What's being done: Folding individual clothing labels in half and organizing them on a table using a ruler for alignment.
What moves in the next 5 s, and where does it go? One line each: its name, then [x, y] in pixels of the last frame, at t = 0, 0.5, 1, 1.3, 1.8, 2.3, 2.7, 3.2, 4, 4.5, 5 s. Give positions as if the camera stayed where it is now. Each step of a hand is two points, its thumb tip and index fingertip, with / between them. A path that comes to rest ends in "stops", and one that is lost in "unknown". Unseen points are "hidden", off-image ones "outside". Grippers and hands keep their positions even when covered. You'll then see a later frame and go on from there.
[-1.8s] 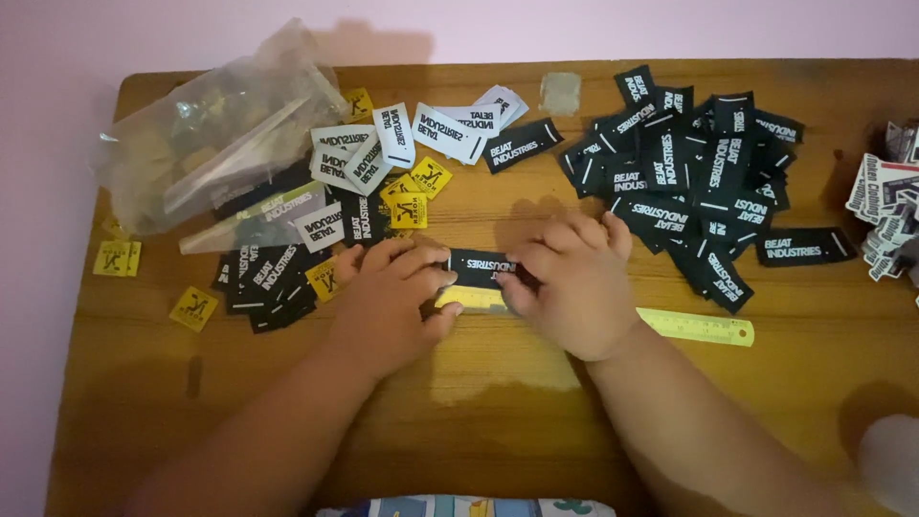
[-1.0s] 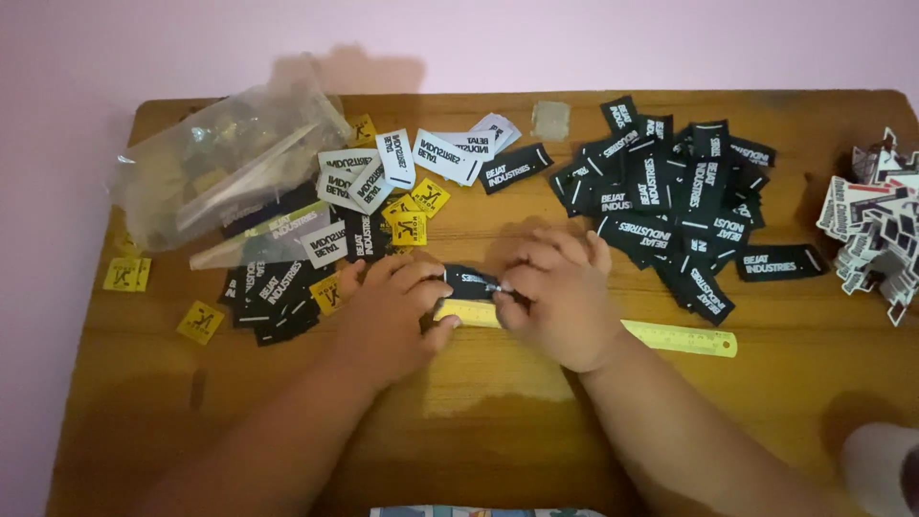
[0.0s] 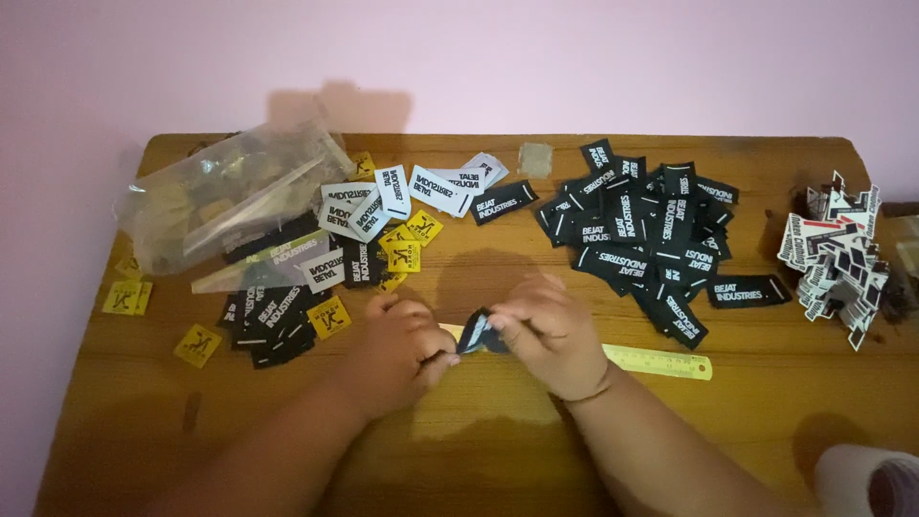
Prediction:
black woven label with white back: [480, 332] [468, 328] [461, 352] [457, 349] [458, 335] [459, 334] [457, 344] [465, 345] [464, 352] [470, 338] [464, 344]
left hand: [455, 356]/[451, 350] [456, 362]/[453, 351] [448, 358]/[443, 355] [450, 358]/[444, 343] [429, 321]/[432, 328] [429, 322]/[432, 324] [438, 340]/[431, 336] [456, 347]/[437, 355] [459, 376]/[451, 372] [450, 346]/[441, 360] [448, 341]/[439, 345]
right hand: [494, 316]/[483, 314] [462, 351]/[474, 352] [464, 352]/[466, 349] [467, 345]/[469, 349] [484, 331]/[485, 340] [481, 336]/[474, 325] [475, 339]/[471, 333] [483, 325]/[469, 331] [461, 357]/[455, 348] [465, 350]/[473, 348] [470, 340]/[463, 337]

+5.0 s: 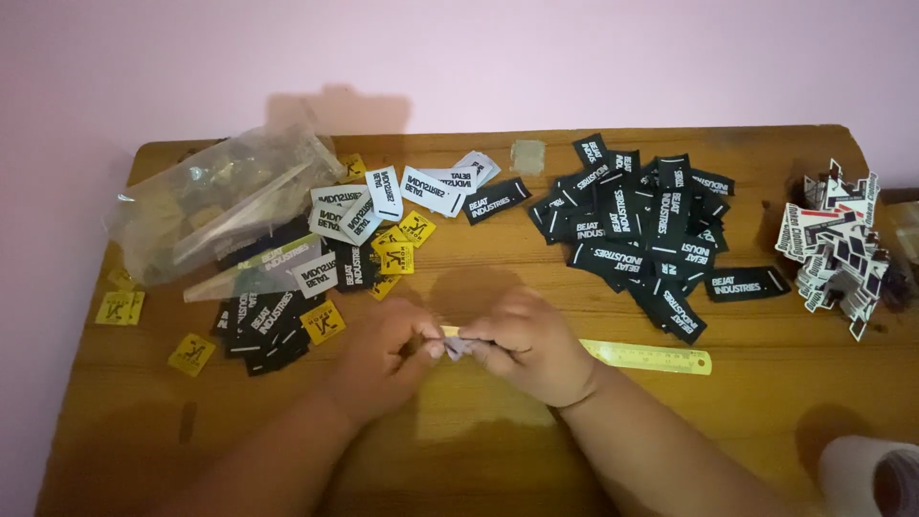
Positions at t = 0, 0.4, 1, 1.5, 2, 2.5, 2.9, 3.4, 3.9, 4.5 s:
black woven label with white back: [458, 346] [451, 349] [459, 342] [455, 328] [517, 258] [619, 203] [619, 203] [618, 199] [605, 221] [541, 209]
left hand: [442, 343]/[434, 347] [452, 362]/[442, 358] [425, 329]/[424, 333] [419, 321]/[421, 325] [425, 322]/[421, 319] [401, 300]/[396, 294] [362, 286]/[346, 258] [359, 289]/[367, 267] [373, 295]/[366, 275] [373, 291]/[371, 273]
right hand: [464, 342]/[457, 338] [456, 351]/[456, 348] [462, 342]/[459, 325] [486, 319]/[476, 307] [562, 265]/[556, 264] [455, 366]/[455, 368] [459, 358]/[458, 319] [550, 257]/[561, 227] [578, 237]/[611, 195] [502, 293]/[518, 239]

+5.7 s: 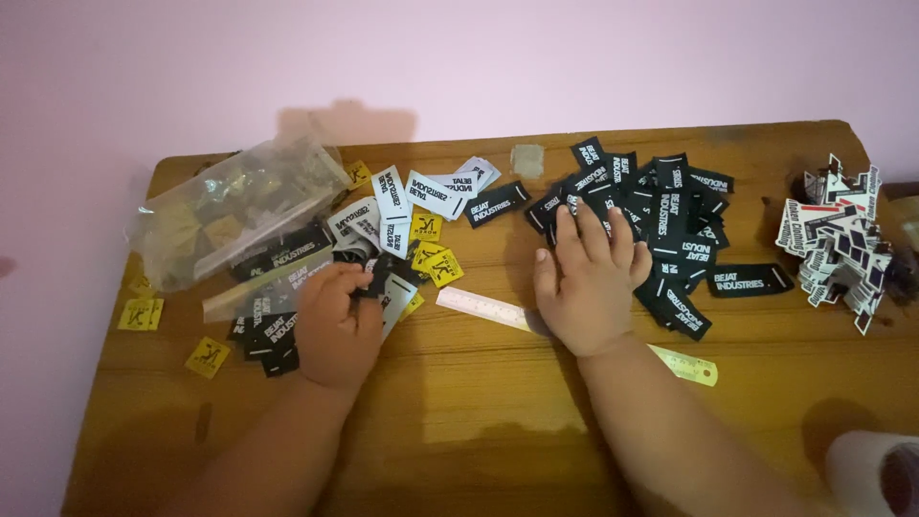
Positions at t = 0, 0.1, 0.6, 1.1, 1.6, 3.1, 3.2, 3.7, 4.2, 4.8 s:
metal ruler: [574, 335] [574, 335] [574, 335] [574, 335] [546, 324] [529, 337] [551, 343] stops
black woven label with white lettering: hidden hidden hidden hidden hidden hidden hidden hidden [339, 215] [399, 304]
left hand: [361, 288]/[365, 278] [358, 284]/[362, 273] [358, 280]/[355, 279] [427, 325]/[428, 274] [433, 331]/[414, 278] [435, 360]/[429, 308] [427, 365]/[423, 313] [436, 332]/[438, 318] [439, 359]/[439, 314] [366, 279]/[385, 290]
right hand: [546, 253]/[563, 212] [542, 257]/[563, 207] [551, 256]/[597, 198] [560, 254]/[611, 200] [532, 265]/[553, 212] [378, 256]/[393, 226] [335, 259]/[371, 245] [346, 232]/[356, 224] [357, 211]/[352, 211] [412, 290]/[421, 295]

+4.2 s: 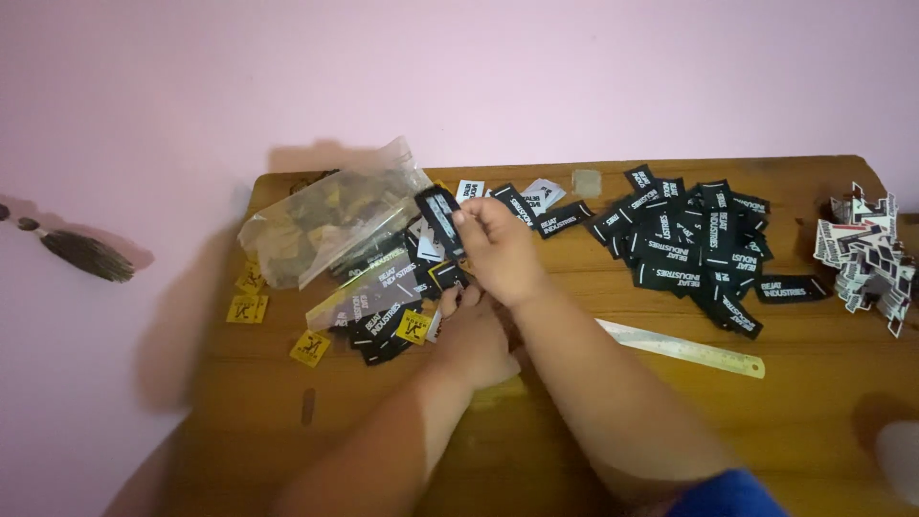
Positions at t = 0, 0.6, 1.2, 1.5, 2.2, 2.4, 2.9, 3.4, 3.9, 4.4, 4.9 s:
black woven label with white lettering: [444, 220] [493, 298] [506, 296] [511, 294] [556, 328] [540, 334] [534, 296] stops
left hand: [526, 349]/[520, 311] [469, 274]/[481, 285] [485, 282]/[493, 294] [476, 277]/[485, 292] [529, 325]/[503, 262] [523, 321]/[530, 317] [506, 305]/[502, 278] [512, 331]/[514, 296] stops
right hand: [461, 216]/[454, 217] [503, 286]/[510, 291] [507, 287]/[503, 291] [514, 283]/[516, 279] [562, 319]/[552, 311] [541, 319]/[535, 311] [559, 293]/[552, 282] [560, 300]/[558, 293] [557, 300]/[553, 296] [557, 309]/[553, 299] [560, 315]/[554, 300]

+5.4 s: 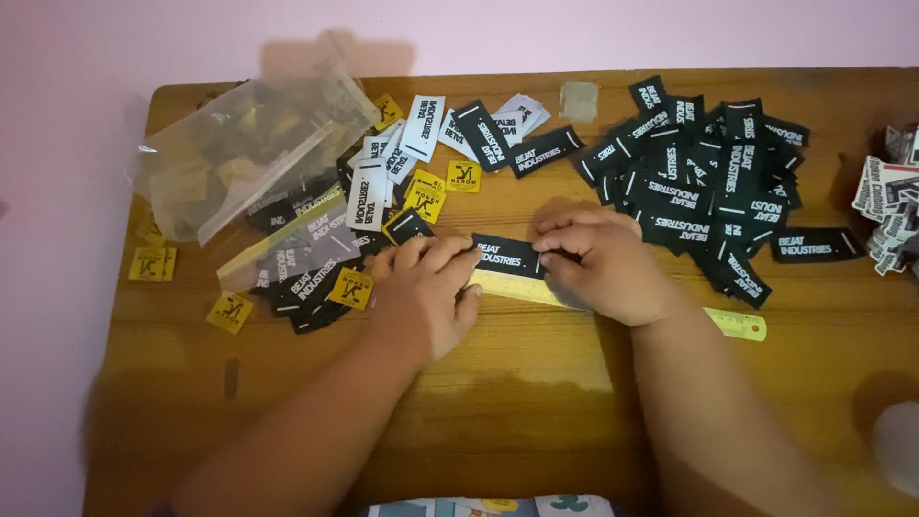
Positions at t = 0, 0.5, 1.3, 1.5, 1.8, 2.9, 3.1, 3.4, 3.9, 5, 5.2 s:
black woven label with white lettering: [508, 257] [508, 257] [507, 258] [506, 258] [508, 258] [508, 246] [507, 238] [502, 236] [495, 240] stops
left hand: [475, 288]/[477, 259] [475, 287]/[479, 254] [475, 286]/[469, 249] [473, 291]/[483, 263] [474, 289]/[469, 261] [488, 321]/[492, 255] [490, 327]/[488, 253] [488, 320]/[477, 249] [490, 321]/[470, 265] [483, 299]/[477, 273] [484, 296]/[473, 269]
right hand: [534, 254]/[526, 243] [540, 268]/[532, 249] [533, 275]/[530, 255] [535, 273]/[530, 255] [537, 276]/[530, 259] [527, 269]/[516, 247] [510, 290]/[503, 262] [512, 296]/[504, 266] [506, 290]/[498, 280] stops

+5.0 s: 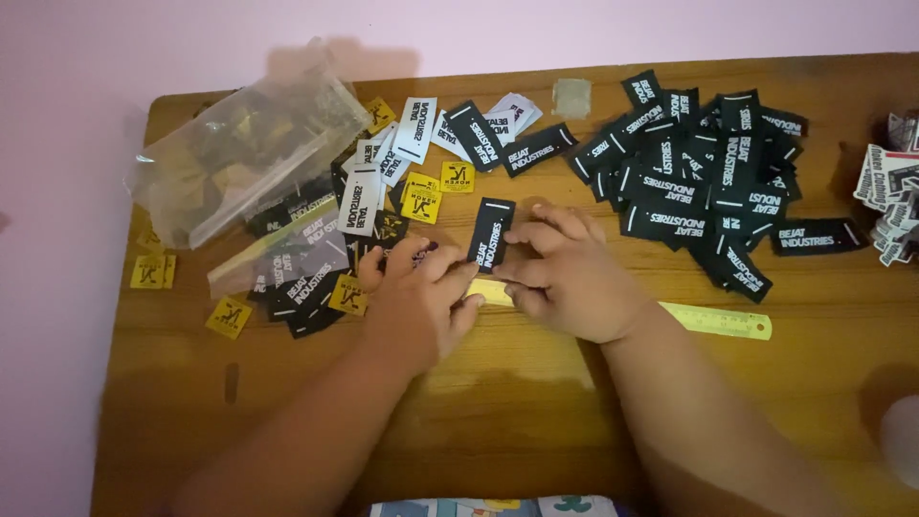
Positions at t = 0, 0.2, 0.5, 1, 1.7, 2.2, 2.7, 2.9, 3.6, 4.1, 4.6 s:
black woven label with white lettering: [490, 236] [485, 237] [484, 240] [485, 241] [487, 241] [486, 241] [484, 241] [472, 240] [504, 247] [499, 265] [502, 265]
right hand: [509, 291]/[501, 276] [507, 291]/[499, 277] [508, 293]/[500, 283] [510, 294]/[503, 283] [508, 294]/[501, 282] [507, 295]/[502, 286] [506, 297]/[499, 285] [501, 284]/[498, 269] [522, 269]/[522, 260] [519, 282]/[514, 273] [532, 283]/[526, 272]

